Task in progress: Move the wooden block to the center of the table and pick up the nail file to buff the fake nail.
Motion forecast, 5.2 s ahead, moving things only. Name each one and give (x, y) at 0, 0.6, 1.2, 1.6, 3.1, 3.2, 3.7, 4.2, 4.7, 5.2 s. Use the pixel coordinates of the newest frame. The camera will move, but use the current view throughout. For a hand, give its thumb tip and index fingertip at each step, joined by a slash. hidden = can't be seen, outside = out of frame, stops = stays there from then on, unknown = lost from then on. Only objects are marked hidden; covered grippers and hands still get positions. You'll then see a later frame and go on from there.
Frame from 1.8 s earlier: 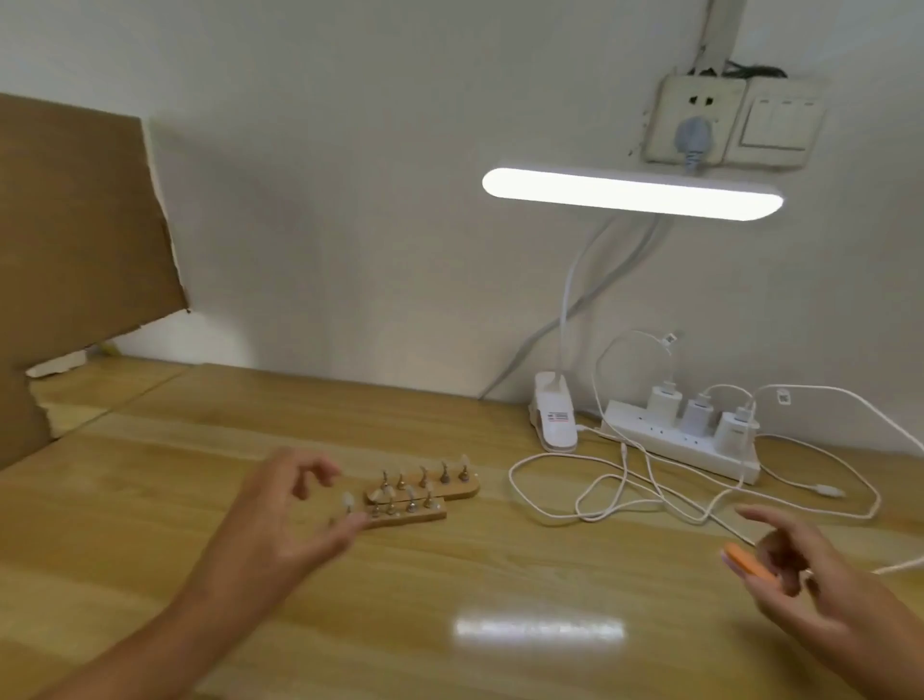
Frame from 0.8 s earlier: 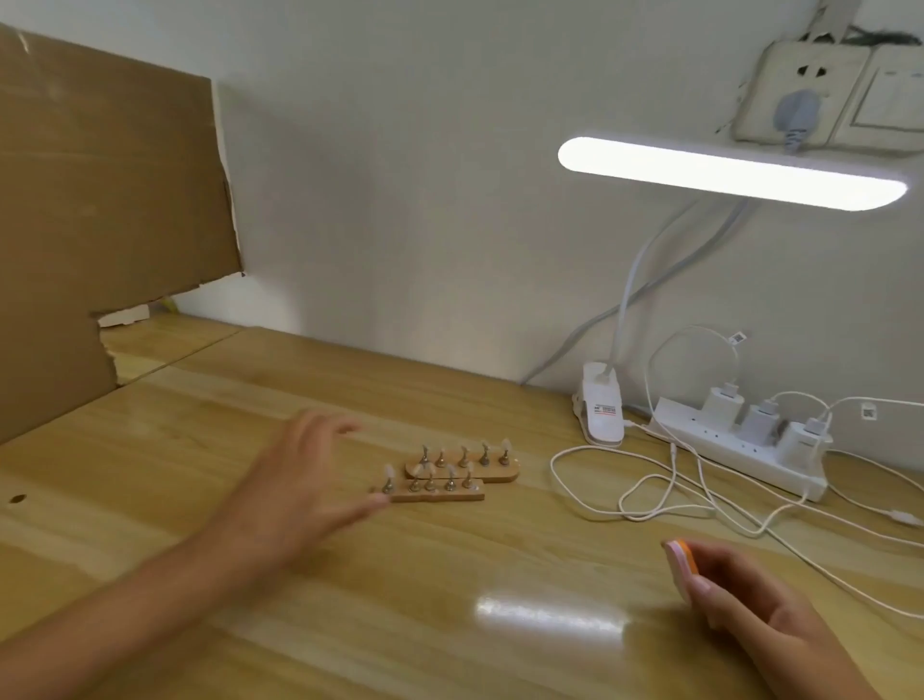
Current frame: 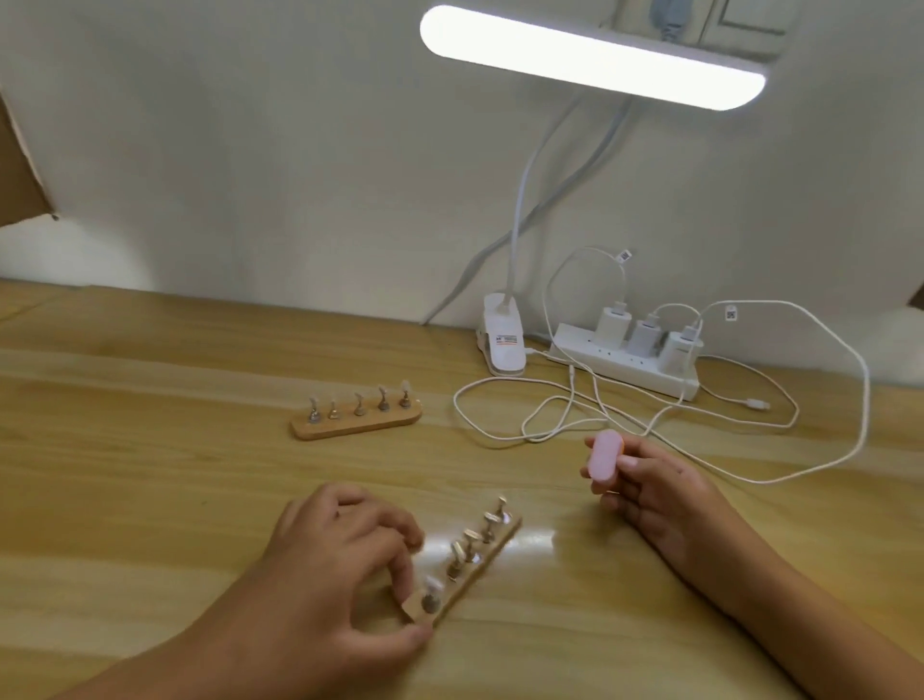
orange and pink nail buffer: (605, 456) (608, 452) (594, 461) (576, 439) (571, 465) (554, 473) stops
wooden nail holder block with squared ends: (463, 567) (537, 609) stops
clear fake nail on metal stand: (501, 509) (530, 527) (541, 486) (539, 485) (536, 478) (535, 480) stops
left hand: (434, 656)/(407, 608) (535, 547)/(540, 522) (550, 507)/(550, 491) (540, 494)/(544, 491) (536, 494)/(538, 482) (539, 494)/(537, 483) (538, 492)/(530, 489) stops
right hand: (609, 466)/(583, 438) (622, 463)/(592, 437) (589, 472)/(579, 435) (573, 455)/(563, 419) (562, 482)/(560, 442) (550, 489)/(544, 458) (541, 488)/(539, 458) (548, 488)/(538, 461) (549, 493)/(537, 458) (546, 490)/(534, 450)

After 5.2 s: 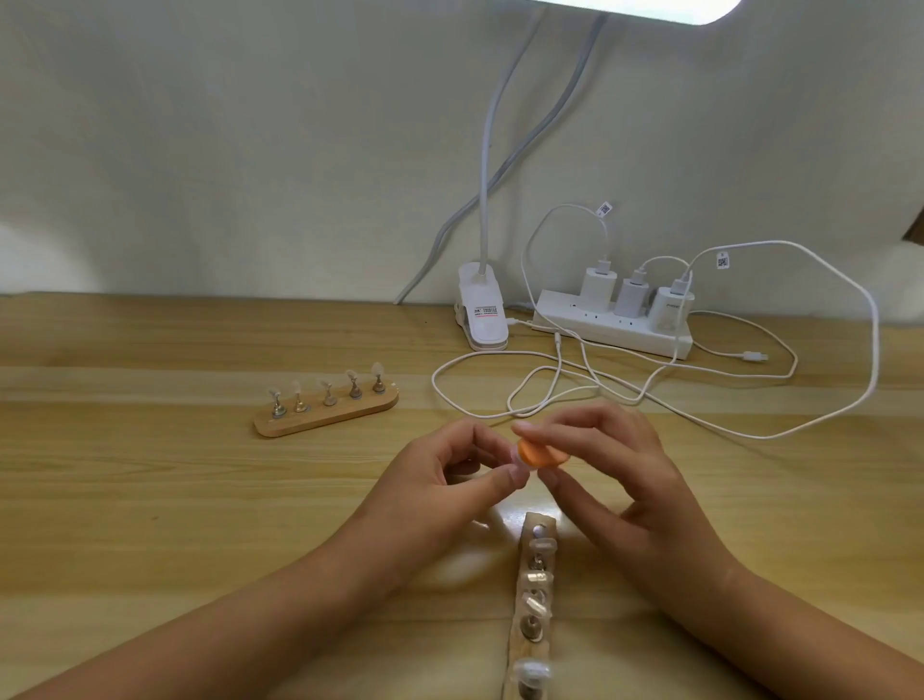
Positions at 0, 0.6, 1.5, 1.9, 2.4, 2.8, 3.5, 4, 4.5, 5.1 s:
right hand: (534, 468)/(517, 424) (544, 473)/(512, 433) (550, 475)/(519, 439) (540, 459)/(541, 426) (550, 471)/(544, 430) (550, 468)/(548, 427) (549, 464)/(543, 428) (557, 456)/(544, 422) (548, 465)/(538, 429) (552, 465)/(542, 425)

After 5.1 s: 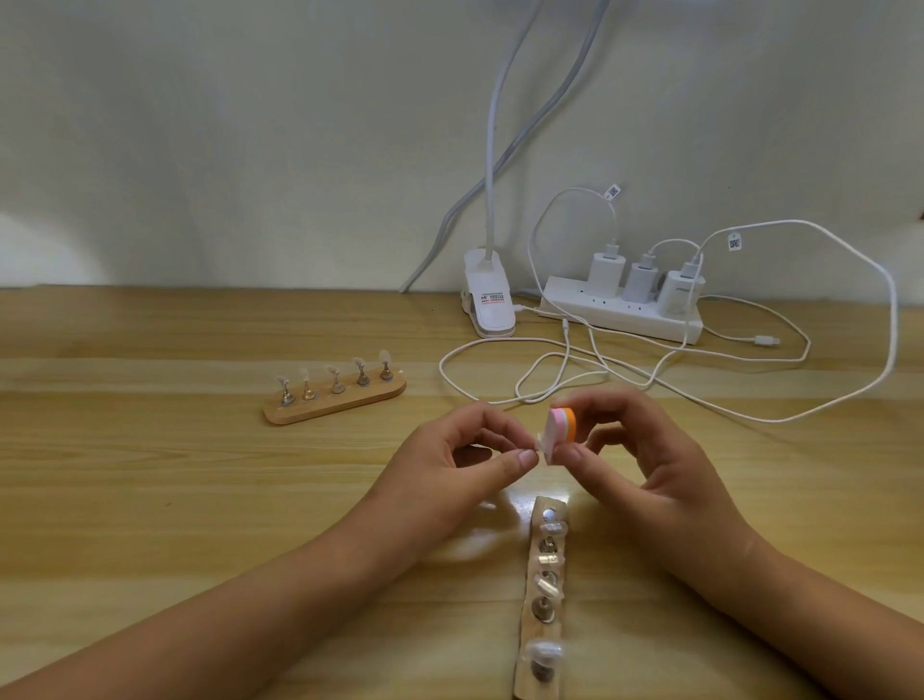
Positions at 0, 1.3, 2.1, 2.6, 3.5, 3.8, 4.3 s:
right hand: (562, 449)/(552, 409) (555, 450)/(545, 417) (555, 451)/(547, 420) (554, 452)/(544, 420) (552, 450)/(536, 408) (556, 448)/(539, 408) (547, 457)/(543, 427)

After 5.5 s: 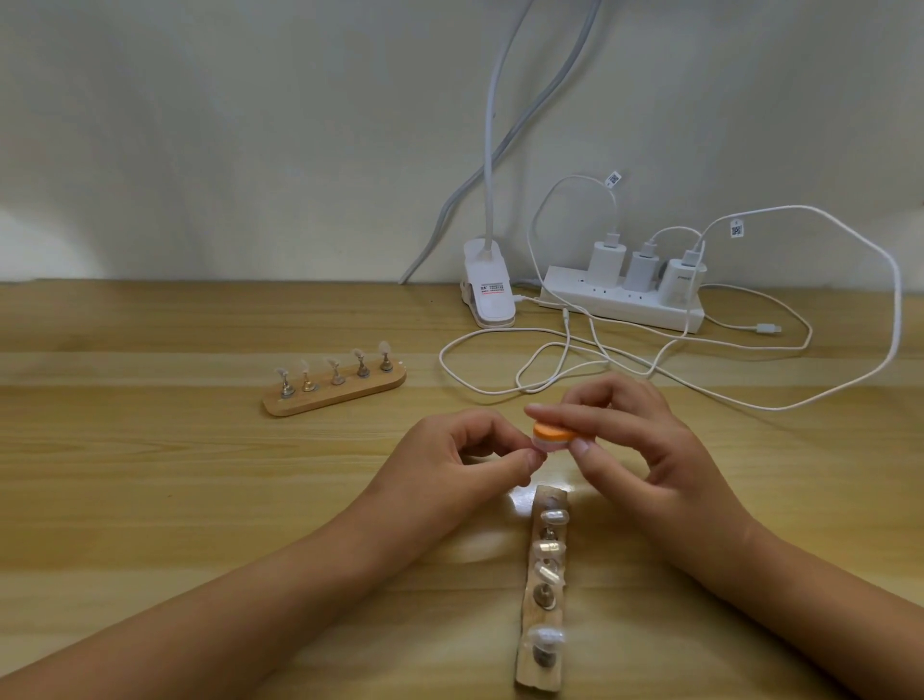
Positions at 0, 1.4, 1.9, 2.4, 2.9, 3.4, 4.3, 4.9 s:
left hand: (541, 459)/(540, 465) (539, 449)/(546, 447) (546, 460)/(547, 462) (540, 457)/(542, 458) (540, 455)/(544, 456) (535, 447)/(541, 443) stops
right hand: (561, 445)/(526, 412) (549, 457)/(543, 414) (564, 452)/(528, 419) (559, 449)/(532, 423) (557, 445)/(533, 419) (559, 443)/(541, 401) (547, 442)/(544, 403) (537, 454)/(542, 420)

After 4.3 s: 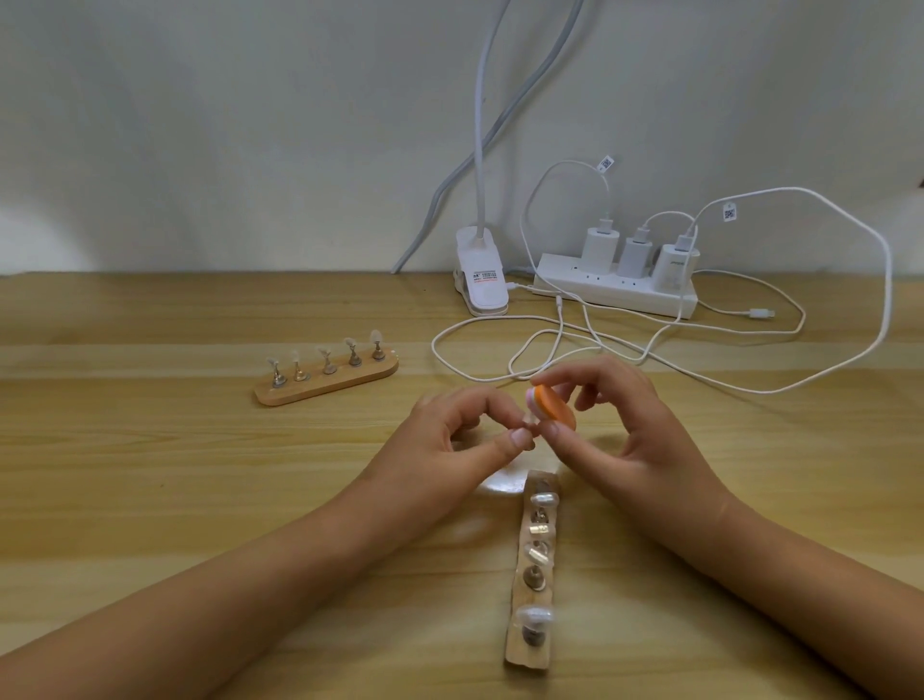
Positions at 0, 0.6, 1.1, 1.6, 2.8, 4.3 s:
orange and pink nail buffer: (549, 407) (544, 428) (545, 420) (551, 419) (551, 416) (560, 416)
right hand: (537, 427)/(534, 388) (527, 439)/(531, 404) (530, 435)/(520, 388) (544, 433)/(516, 396) (539, 430)/(522, 391) (550, 429)/(524, 403)

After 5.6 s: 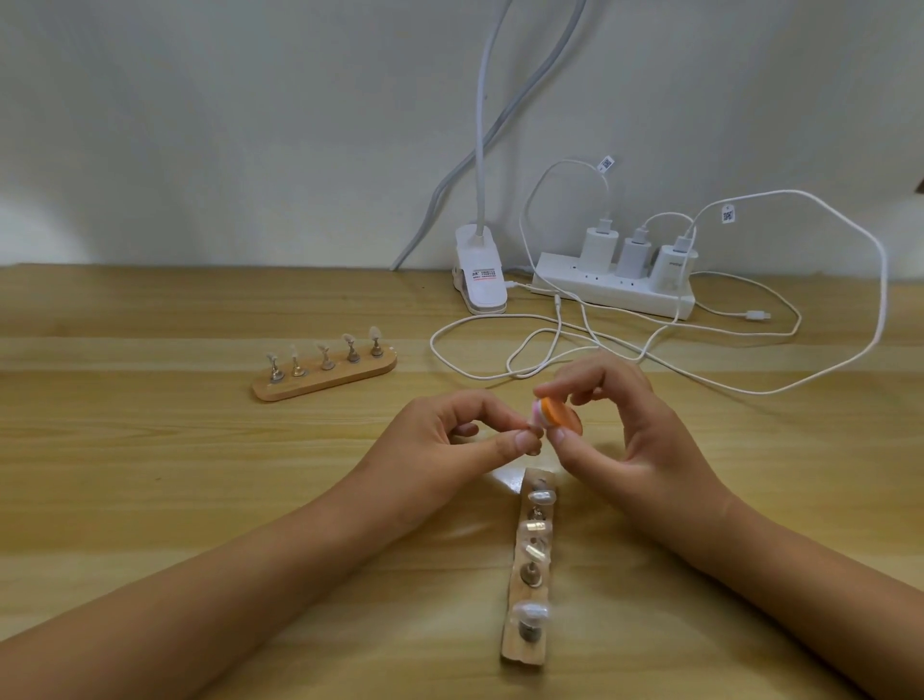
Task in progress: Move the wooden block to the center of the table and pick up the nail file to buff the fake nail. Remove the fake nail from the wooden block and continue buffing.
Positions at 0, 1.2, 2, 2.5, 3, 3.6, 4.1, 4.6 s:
orange and pink nail buffer: (556, 417) (556, 414) (574, 374) (597, 362) (590, 363) (545, 403) (534, 417) (540, 417)
clear fake nail on metal stand: (534, 429) (537, 427) (551, 461) (542, 476) stops
clear fake nail on metal stand: (539, 505) (539, 505) (539, 505) (539, 505) (522, 446) (521, 413) (514, 421) (514, 418)
left hand: (537, 441)/(536, 443) (537, 438)/(544, 435) (556, 475)/(563, 462) (535, 500)/(544, 490) (549, 472)/(526, 468) (518, 425)/(527, 416) (520, 431)/(527, 428) (517, 432)/(521, 423)
right hand: (543, 435)/(538, 399) (561, 421)/(520, 389) (566, 383)/(559, 353) (589, 361)/(590, 338) (601, 363)/(567, 334) (544, 419)/(527, 378) (536, 428)/(512, 391) (532, 432)/(519, 390)

